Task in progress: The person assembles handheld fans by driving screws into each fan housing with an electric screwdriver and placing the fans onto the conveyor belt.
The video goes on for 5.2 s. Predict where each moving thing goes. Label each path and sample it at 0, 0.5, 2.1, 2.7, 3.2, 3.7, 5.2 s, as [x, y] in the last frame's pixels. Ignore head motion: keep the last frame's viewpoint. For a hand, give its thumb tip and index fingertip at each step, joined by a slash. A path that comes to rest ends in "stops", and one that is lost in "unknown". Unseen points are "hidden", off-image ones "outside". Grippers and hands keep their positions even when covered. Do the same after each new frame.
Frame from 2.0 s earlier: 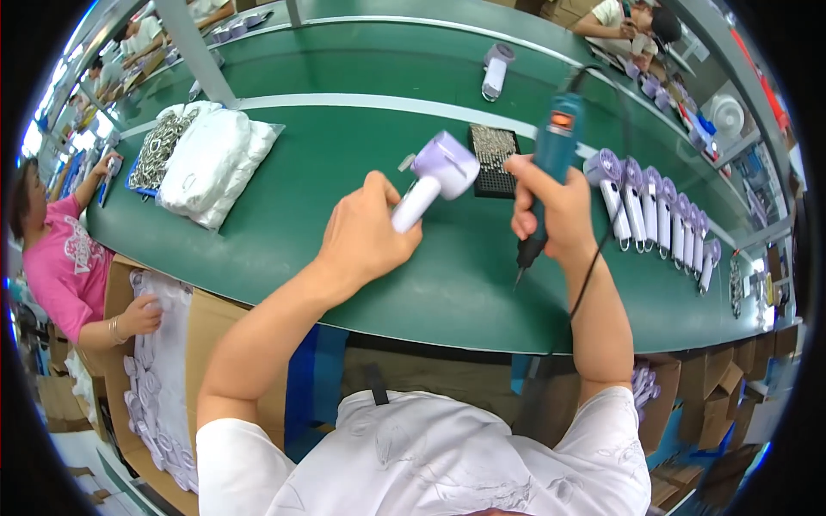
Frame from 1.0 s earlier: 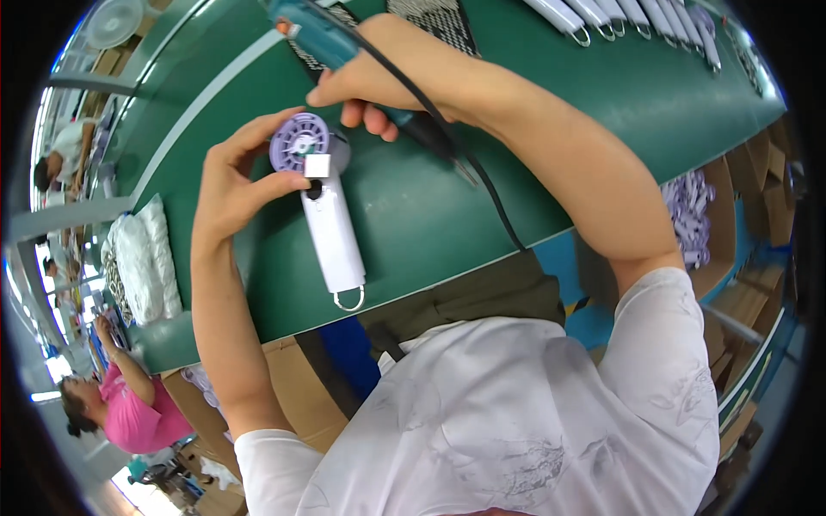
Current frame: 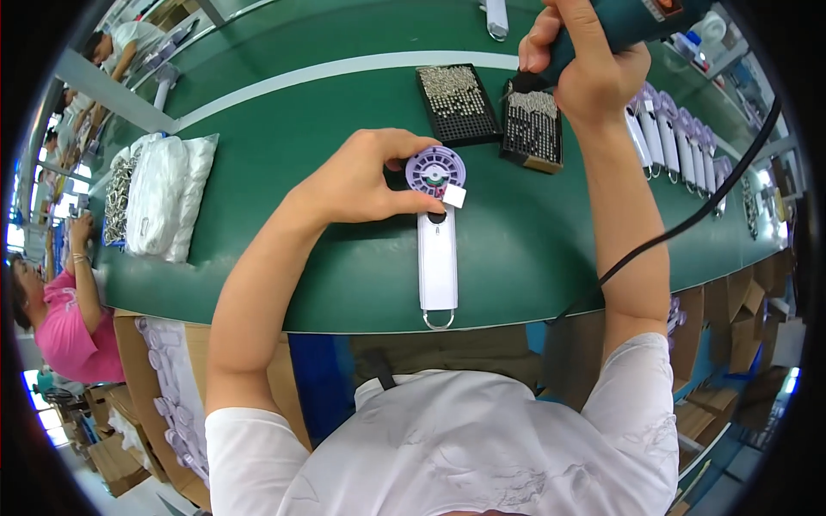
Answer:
teal electric screwdriver: [600, 32] [539, 27] [536, 61] [495, 72] [455, 74] [645, 104] [638, 90]
lilac handheld fan: [438, 232] [447, 233] [452, 235] [453, 237] [449, 236] [452, 231] [455, 231]
left hand: [437, 211]/[438, 150] [442, 212]/[444, 148] [448, 211]/[438, 154] [447, 211]/[439, 163] [443, 207]/[429, 173] [449, 210]/[444, 150] [452, 210]/[445, 150]
right hand: outside/[546, 11] outside/[492, 16] outside/[446, 26] [407, 75]/[403, 82] [367, 114]/[383, 115] [626, 67]/[609, 67] [612, 53]/[599, 58]

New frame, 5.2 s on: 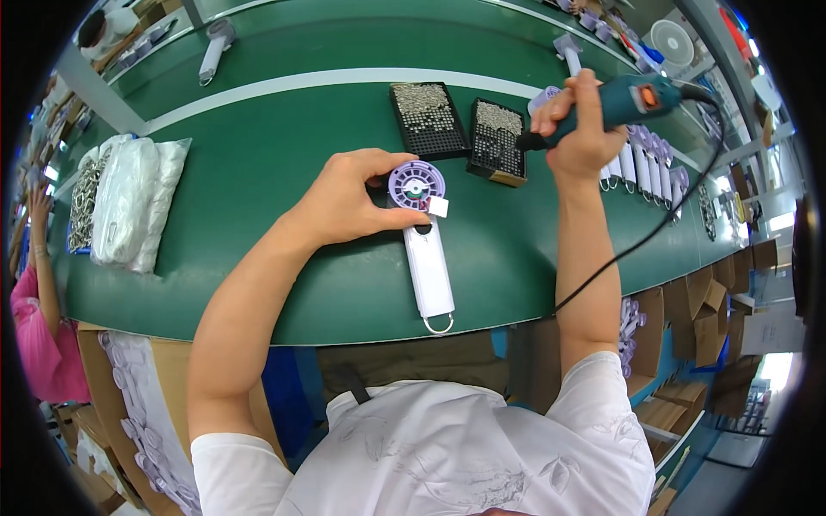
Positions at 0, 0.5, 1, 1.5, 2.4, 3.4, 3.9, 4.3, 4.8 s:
teal electric screwdriver: [601, 108] [554, 100] [532, 102] [460, 71] [503, 54] [462, 48] [494, 51] [558, 73] [535, 79]
right hand: [580, 75]/[567, 80] [542, 58]/[516, 58] [514, 63]/[494, 67] [394, 78]/[405, 91] [474, 21]/[464, 38] [417, 36]/[421, 52] [449, 32]/[450, 40] [567, 42]/[542, 60] [509, 51]/[472, 61]

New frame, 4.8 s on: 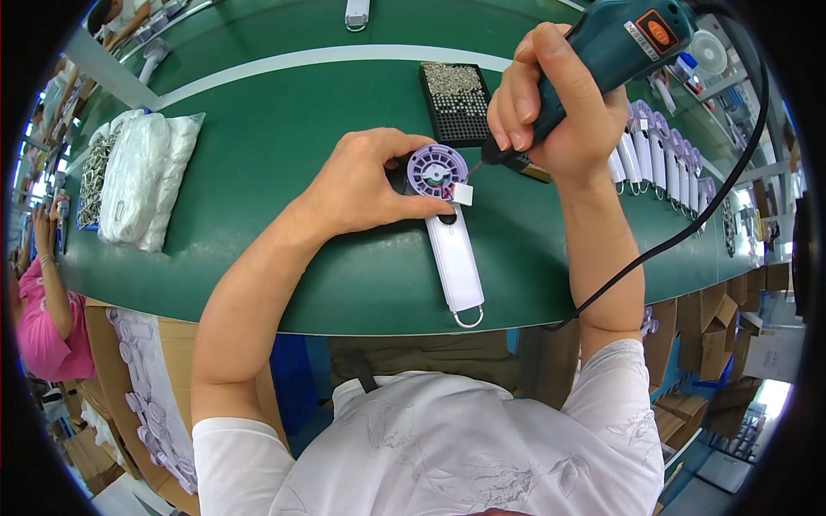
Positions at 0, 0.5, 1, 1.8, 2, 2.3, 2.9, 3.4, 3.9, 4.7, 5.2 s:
teal electric screwdriver: [587, 75] [534, 68] [613, 86] [701, 278] [714, 265] [709, 232] [719, 234] [748, 287] [586, 35] [561, 50] [539, 41]
lilac handheld fan: [449, 232] [446, 229] [448, 226] [719, 260] [722, 256] [706, 207] stops
lilac handheld fan: [357, 12] [357, 12] [357, 12] [357, 12] [357, 12] [357, 12] outside outside [351, 104] [380, 101] [380, 100]
left hand: [445, 210]/[432, 152] [440, 210]/[432, 152] [439, 204]/[435, 163] [378, 119]/[376, 116] [383, 71]/[373, 79] [422, 13]/[385, 24] [448, 10]/[422, 16] outside/[417, 10] [401, 106]/[395, 124] [407, 142]/[400, 143] [409, 136]/[401, 140]
right hand: [560, 41]/[519, 46] [460, 96]/[463, 106] [508, 159]/[494, 122] [687, 286]/[695, 291] [701, 270]/[706, 284] [698, 233]/[702, 247] [709, 233]/[713, 243] [747, 259]/[746, 241] [528, 9]/[526, 14] [523, 20]/[514, 26] [489, 22]/[490, 33]

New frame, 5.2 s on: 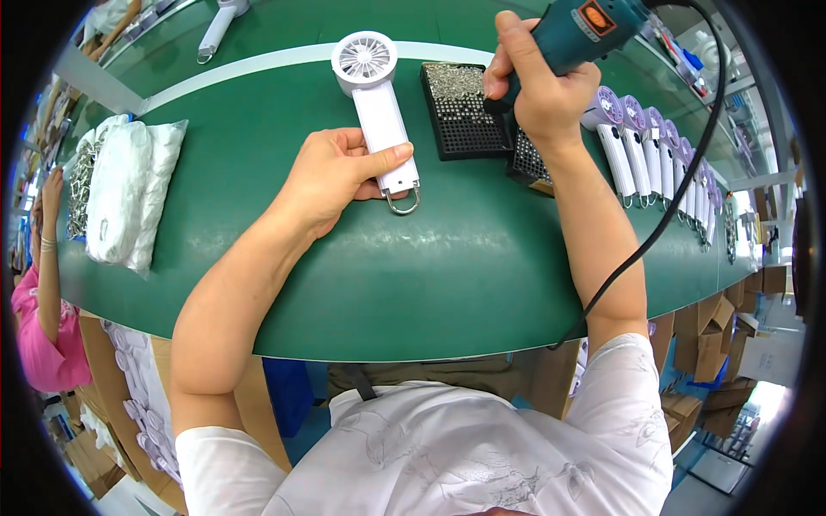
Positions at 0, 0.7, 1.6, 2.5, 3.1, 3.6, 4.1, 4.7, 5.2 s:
teal electric screwdriver: [561, 49] [589, 102] [560, 140] [545, 136] [500, 146] [498, 181] [494, 171] [644, 105] [585, 53]
lilac handheld fan: [379, 117] [384, 118] [387, 115] [414, 97] [373, 241] [418, 256] [415, 254] [432, 261] [446, 267]
left hand: [411, 148]/[401, 150] [411, 147]/[407, 151] [417, 149]/[407, 153] [438, 147]/[415, 149] [347, 291]/[334, 276] [414, 306]/[399, 278] [418, 237]/[449, 163] [442, 246]/[454, 173] [450, 245]/[456, 174]
right hand: [506, 24]/[505, 36] [565, 47]/[528, 48] [483, 102]/[464, 125] [499, 108]/[488, 102] [460, 173]/[454, 172] [464, 191]/[463, 195] [456, 180]/[457, 187] [608, 62]/[580, 67] [549, 12]/[537, 26]

